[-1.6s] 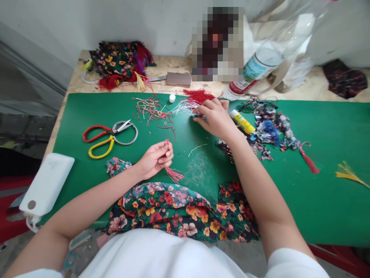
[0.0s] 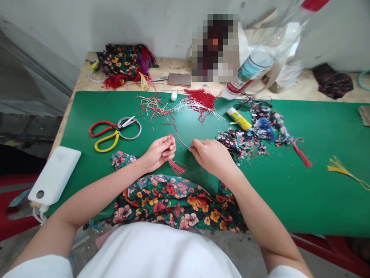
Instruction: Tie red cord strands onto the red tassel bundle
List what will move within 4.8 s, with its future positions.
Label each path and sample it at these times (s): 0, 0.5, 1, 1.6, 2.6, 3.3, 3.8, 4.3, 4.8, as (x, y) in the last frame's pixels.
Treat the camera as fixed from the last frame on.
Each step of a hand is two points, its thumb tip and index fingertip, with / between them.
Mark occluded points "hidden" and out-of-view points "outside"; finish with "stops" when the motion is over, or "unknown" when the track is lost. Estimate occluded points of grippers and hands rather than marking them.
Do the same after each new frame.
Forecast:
left hand: (175, 139)/(173, 143) (175, 139)/(173, 144) (175, 139)/(173, 144) (178, 142)/(176, 147) (181, 144)/(178, 149) stops
right hand: (192, 148)/(194, 149) (188, 146)/(189, 143) (179, 135)/(180, 137) (181, 139)/(181, 143) (183, 143)/(182, 147) (181, 145)/(180, 148) stops

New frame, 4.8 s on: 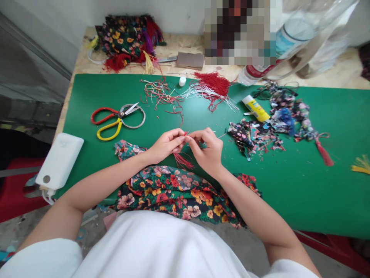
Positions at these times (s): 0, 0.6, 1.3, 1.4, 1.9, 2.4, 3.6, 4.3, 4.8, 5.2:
red tassel bundle: (179, 154) (179, 155) (179, 155) (179, 154) (177, 149) (176, 147) (177, 153) stops
red cord strand with white wire: (201, 141) (201, 141) (200, 140) (201, 140) (204, 144) (202, 144) (197, 139) (191, 141) (191, 143) (193, 137)
left hand: (189, 136)/(184, 140) (190, 136)/(184, 140) (190, 135)/(183, 140) (189, 134)/(184, 139) (181, 127)/(179, 133) (179, 125)/(178, 131) (184, 131)/(182, 136) stops
right hand: (188, 136)/(187, 139) (188, 134)/(187, 139) (187, 133)/(188, 137) (189, 133)/(188, 135) (182, 146)/(183, 151) (176, 158)/(183, 162) (194, 135)/(195, 138) (188, 141)/(189, 140) (190, 142)/(190, 144) (195, 137)/(193, 139)

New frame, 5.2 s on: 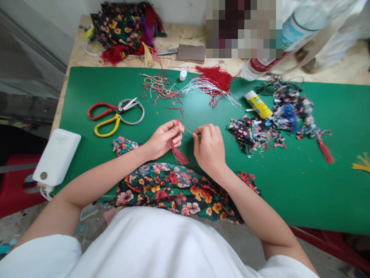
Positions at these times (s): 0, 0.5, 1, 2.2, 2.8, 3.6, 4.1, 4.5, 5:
red cord strand with white wire: (194, 134) (192, 133) (188, 138) (192, 137) stops
left hand: (183, 126)/(180, 131) (186, 129)/(183, 133) (182, 123)/(180, 128) (188, 132)/(185, 138) (190, 134)/(185, 137) stops
right hand: (195, 133)/(193, 136) (195, 134)/(192, 138) (189, 138)/(187, 142) (193, 132)/(192, 138) (188, 136)/(189, 139) stops

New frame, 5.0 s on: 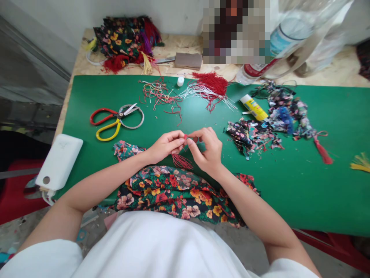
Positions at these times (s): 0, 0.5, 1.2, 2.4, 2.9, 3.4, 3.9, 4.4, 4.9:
red tassel bundle: (177, 156) (179, 158) (180, 157) (174, 137) (184, 145) (183, 146) (186, 153) (184, 153) (179, 150)
short white wire strand: (208, 133) (208, 133) (208, 133) (208, 133) (208, 133) (208, 133) (205, 132) (208, 121) (200, 125)
left hand: (189, 139)/(184, 143) (190, 144)/(183, 148) (189, 142)/(186, 150) (174, 124)/(171, 130) (188, 141)/(183, 149) (188, 140)/(183, 148) (185, 137)/(182, 141) (185, 136)/(182, 142) (182, 134)/(181, 139)
right hand: (188, 139)/(188, 140) (184, 146)/(183, 143) (185, 139)/(187, 144) (185, 143)/(189, 151) (181, 151)/(190, 151) (185, 150)/(194, 150) (206, 137)/(204, 131) (213, 122)/(213, 119) (199, 126)/(195, 125)

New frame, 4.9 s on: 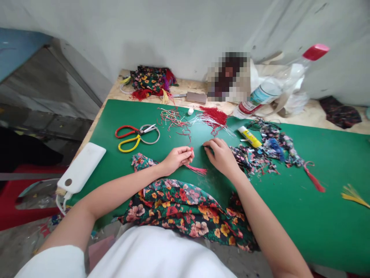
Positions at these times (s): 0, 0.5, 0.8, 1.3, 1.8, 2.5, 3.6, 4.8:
short white wire strand: (207, 146) (215, 148) stops
left hand: (195, 151)/(192, 156) (196, 153)/(194, 157) (197, 156)/(196, 160) (201, 162)/(196, 166) (199, 160)/(195, 165) stops
right hand: (206, 147)/(203, 146) (195, 156)/(190, 151) (195, 157)/(192, 154) (197, 162)/(196, 162) (195, 159)/(197, 157) (196, 158)/(203, 168) (208, 149)/(212, 162) (210, 150)/(215, 162)

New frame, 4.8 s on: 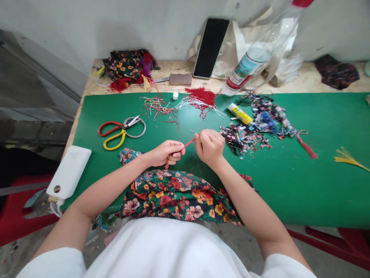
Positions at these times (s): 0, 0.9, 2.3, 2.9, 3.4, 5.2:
red tassel bundle: (173, 158) (173, 157) (174, 155) (174, 156) (177, 152) (177, 151)
right hand: (196, 134)/(203, 146) (197, 130)/(203, 144) (193, 130)/(198, 142) (184, 142)/(186, 147) (195, 111)/(194, 111) unknown

